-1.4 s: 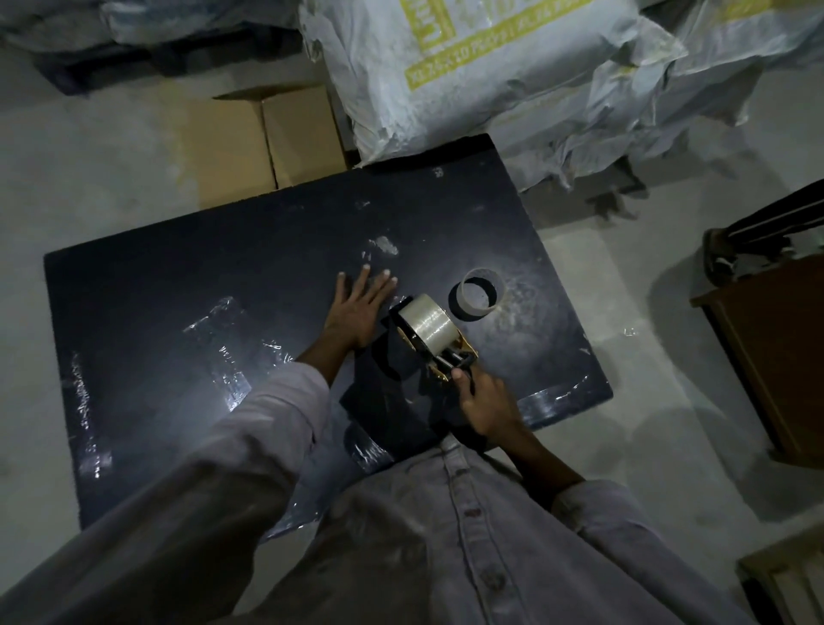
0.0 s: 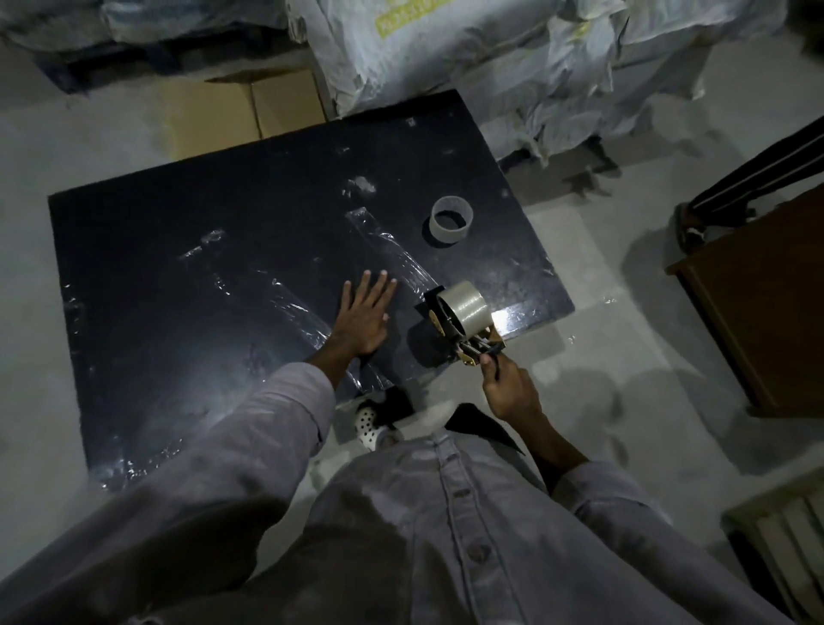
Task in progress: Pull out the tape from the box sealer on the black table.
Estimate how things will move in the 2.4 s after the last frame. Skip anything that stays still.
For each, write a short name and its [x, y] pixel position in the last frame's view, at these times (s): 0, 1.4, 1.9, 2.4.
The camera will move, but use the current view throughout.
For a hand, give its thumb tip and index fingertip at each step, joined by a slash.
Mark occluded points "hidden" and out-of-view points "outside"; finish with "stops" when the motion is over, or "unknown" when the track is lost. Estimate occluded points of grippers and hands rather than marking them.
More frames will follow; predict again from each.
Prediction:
yellow and black tape dispenser with clear tape roll: [466, 323] [527, 367] [553, 429] [509, 342]
left hand: [384, 312]/[390, 274] [414, 365]/[412, 335] [409, 361]/[403, 335] [385, 355]/[375, 333]
right hand: [484, 348]/[489, 364] [548, 385]/[536, 422] [574, 454]/[556, 478] [533, 374]/[525, 387]

